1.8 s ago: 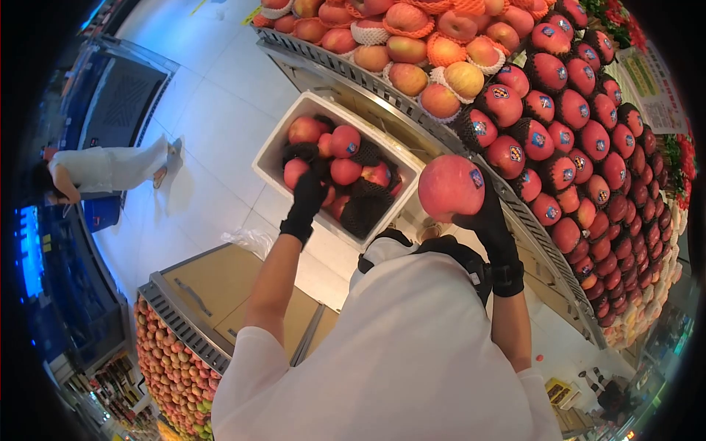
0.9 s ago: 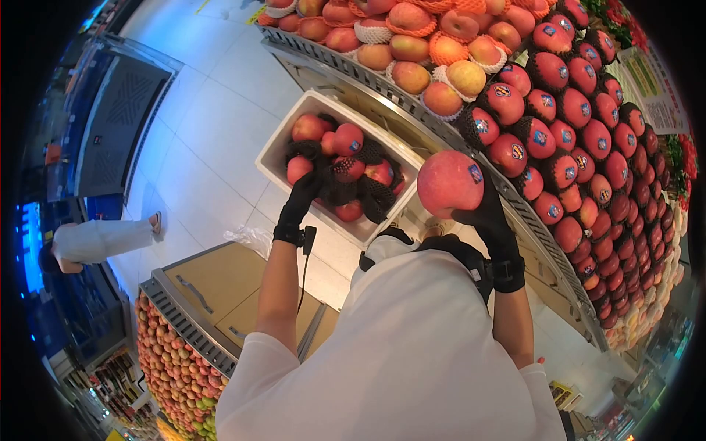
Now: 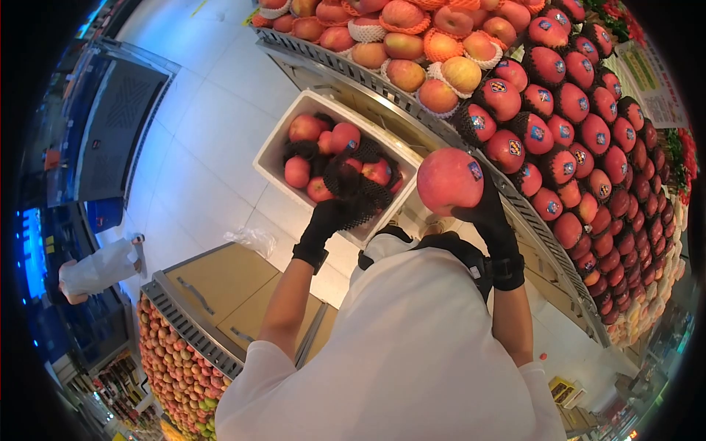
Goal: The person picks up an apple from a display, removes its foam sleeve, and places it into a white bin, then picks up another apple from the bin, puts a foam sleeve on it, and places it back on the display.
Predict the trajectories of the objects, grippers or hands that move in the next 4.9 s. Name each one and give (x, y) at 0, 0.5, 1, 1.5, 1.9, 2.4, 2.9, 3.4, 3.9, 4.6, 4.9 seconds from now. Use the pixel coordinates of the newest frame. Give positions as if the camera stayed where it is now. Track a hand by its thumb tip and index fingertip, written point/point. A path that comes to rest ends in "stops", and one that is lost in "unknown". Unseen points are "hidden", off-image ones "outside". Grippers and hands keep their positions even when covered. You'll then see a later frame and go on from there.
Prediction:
large red apple with blue sticker: (450, 181) (446, 181) (453, 179) (501, 171) (555, 183) (600, 198) (629, 204) (644, 201) (643, 198) (638, 202) (634, 199)
black foam net sleeve: (357, 203) (353, 181) (365, 144) (388, 121) (463, 119) (548, 119) (622, 152) (619, 154) (638, 164) (628, 165) (615, 164)
left hand: (357, 207)/(359, 208) (378, 192)/(376, 178) (363, 160)/(367, 152) (381, 142)/(384, 132) (461, 137)/(465, 133) (539, 140)/(545, 130) (611, 158)/(626, 141) (610, 161)/(620, 146) (625, 186)/(636, 163) (619, 174)/(619, 163) (610, 167)/(611, 156)
right hand: (449, 212)/(469, 157) (446, 212)/(465, 157) (452, 208)/(471, 156) (503, 203)/(517, 159) (561, 211)/(564, 178) (604, 222)/(599, 198) (625, 220)/(633, 204) (635, 219)/(651, 204) (632, 210)/(651, 190) (630, 219)/(646, 195) (622, 214)/(639, 190)

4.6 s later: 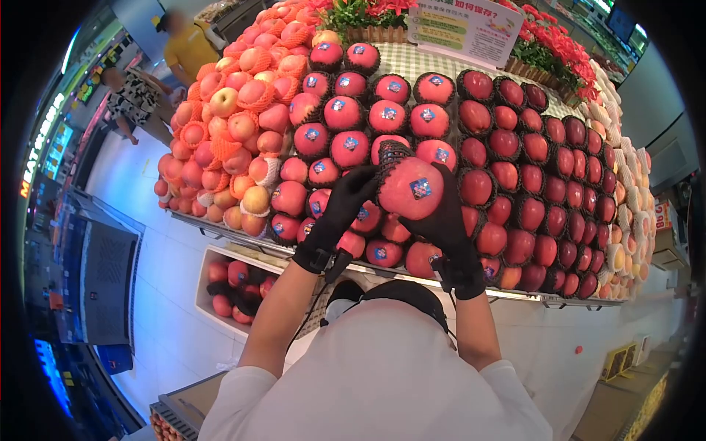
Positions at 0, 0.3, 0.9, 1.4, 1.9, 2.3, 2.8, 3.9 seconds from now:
large red apple with blue sticker: (411, 189) (407, 190) (392, 185) (385, 193) (380, 196) (379, 205) (378, 195) (374, 190)
black foam net sleeve: (392, 161) (379, 174) (366, 177) (358, 177) (364, 172) (367, 178) (361, 174) (353, 181)
left hand: (378, 182)/(381, 169) (369, 185)/(371, 172) (372, 191)/(377, 173) (371, 203)/(370, 174) (366, 209)/(362, 176) (369, 221)/(361, 181) (366, 202)/(366, 175) (374, 207)/(354, 164)
right hand: (405, 217)/(429, 167) (396, 219)/(413, 173) (395, 205)/(416, 158) (409, 197)/(404, 189) (420, 189)/(414, 180) (412, 194)/(409, 188) (414, 186)/(416, 181) (405, 177)/(402, 175)

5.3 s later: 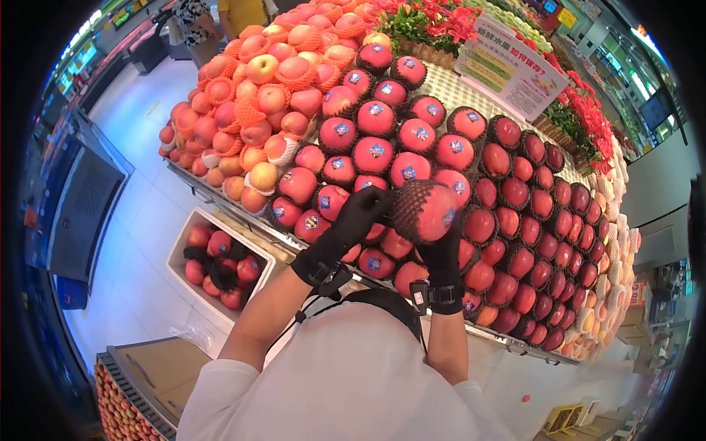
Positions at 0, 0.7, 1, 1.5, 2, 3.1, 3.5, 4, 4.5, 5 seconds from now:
large red apple with blue sticker: (426, 212) (427, 211) (426, 213) (409, 223) (398, 215) (376, 182) (360, 177) (402, 130) (428, 92) (429, 66)
black foam net sleeve: (408, 209) (432, 186) (444, 202) hidden hidden (365, 204) (374, 172) (385, 132) (411, 93) (414, 69)
left hand: (391, 202)/(392, 206) (418, 249)/(407, 177) (412, 237)/(431, 182) (401, 250)/(416, 199) (387, 237)/(419, 193) (373, 219)/(377, 155) (358, 214)/(375, 150) (350, 175)/(348, 132) (346, 152)/(348, 118) (332, 138)/(344, 115)
right hand: (457, 217)/(432, 194) (442, 210)/(447, 191) (428, 210)/(445, 194) (405, 247)/(428, 192) (380, 246)/(418, 184) (382, 225)/(402, 149) (367, 210)/(372, 145) (406, 165)/(417, 106) (433, 122)/(440, 78) (433, 92)/(441, 54)

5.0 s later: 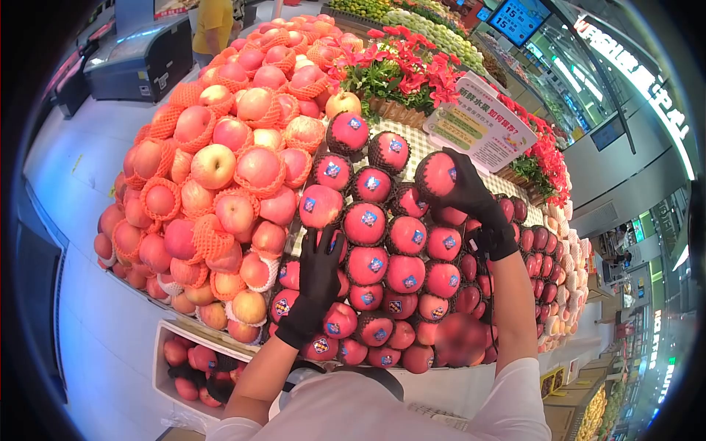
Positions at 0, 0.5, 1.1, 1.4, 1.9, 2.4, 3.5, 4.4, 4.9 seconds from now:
large red apple with blue sticker: (439, 174) (437, 130) (392, 109) (381, 116) stops
black foam net sleeve: (424, 179) (422, 136) (380, 115) (370, 119) stops
left hand: (330, 264)/(341, 237) (330, 263)/(341, 234) (331, 266)/(341, 235) (333, 265)/(341, 234) (333, 264)/(343, 235) (331, 265)/(343, 235) (337, 268)/(347, 237) (365, 306)/(359, 299) (340, 349)/(339, 360)
right hand: (438, 199)/(446, 150) (428, 147)/(446, 110) (388, 126)/(392, 90) (382, 135)/(377, 97) (381, 135)/(375, 98) (379, 124)/(379, 97) (413, 150)/(417, 135) (457, 280)/(454, 278) (445, 315)/(449, 318)

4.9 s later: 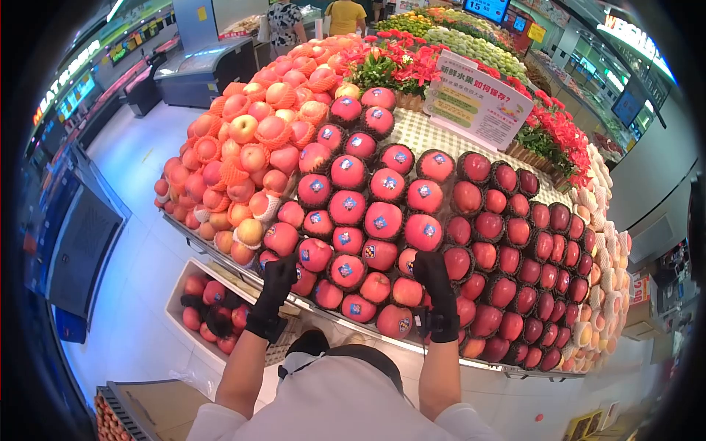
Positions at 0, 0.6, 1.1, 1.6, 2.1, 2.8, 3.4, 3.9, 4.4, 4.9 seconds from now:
red apple with blue sticker: (214, 292) (214, 292) (214, 292) (214, 292) (214, 292) (214, 292) (214, 292) (216, 290) (218, 290) (195, 290)
left hand: (294, 258)/(295, 275) (257, 274)/(258, 293) (231, 290)/(238, 295) (214, 321)/(210, 310) (187, 327)/(192, 327) (217, 323)/(216, 317) (203, 312)/(201, 306) (219, 296)/(207, 287) (224, 295)/(210, 287) (198, 299)/(197, 290)
right hand: (414, 262)/(420, 267) (378, 266)/(384, 276) (339, 275)/(352, 282) (298, 294)/(303, 296) (275, 295)/(280, 299) (273, 312)/(279, 318) (276, 316)/(282, 320) (289, 322)/(294, 326) (294, 330)/(300, 331) (284, 324)/(289, 323)

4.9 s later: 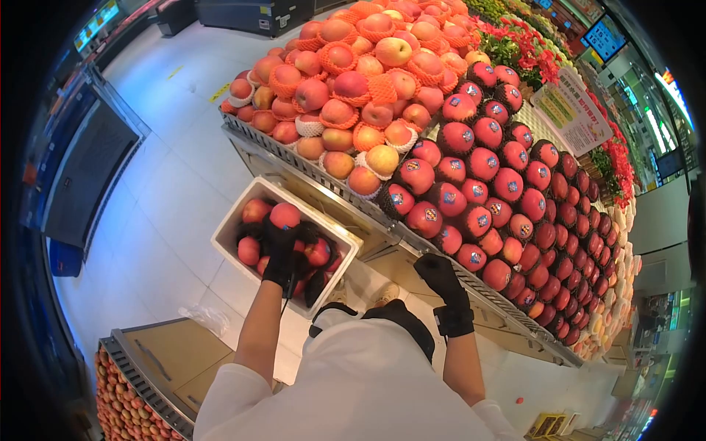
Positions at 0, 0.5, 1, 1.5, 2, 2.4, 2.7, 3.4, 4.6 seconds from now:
red apple with blue sticker: (285, 217) (295, 230) (367, 253) (458, 234) (502, 249) (529, 265) (537, 272) (537, 274) (536, 280)
left hand: (303, 229)/(293, 217) (308, 245)/(297, 217) (371, 280)/(373, 230) (443, 273)/(447, 202) (497, 283)/(505, 227) (525, 294)/(544, 246) (531, 292)/(554, 255) (532, 299)/(545, 256) (529, 304)/(543, 261)
right hand: (417, 266)/(418, 266) (373, 256)/(372, 240) (371, 262)/(371, 224) (453, 261)/(472, 216) (499, 278)/(514, 235) (524, 290)/(545, 248) (536, 296)/(552, 257) (538, 301)/(556, 262) (533, 307)/(557, 266)

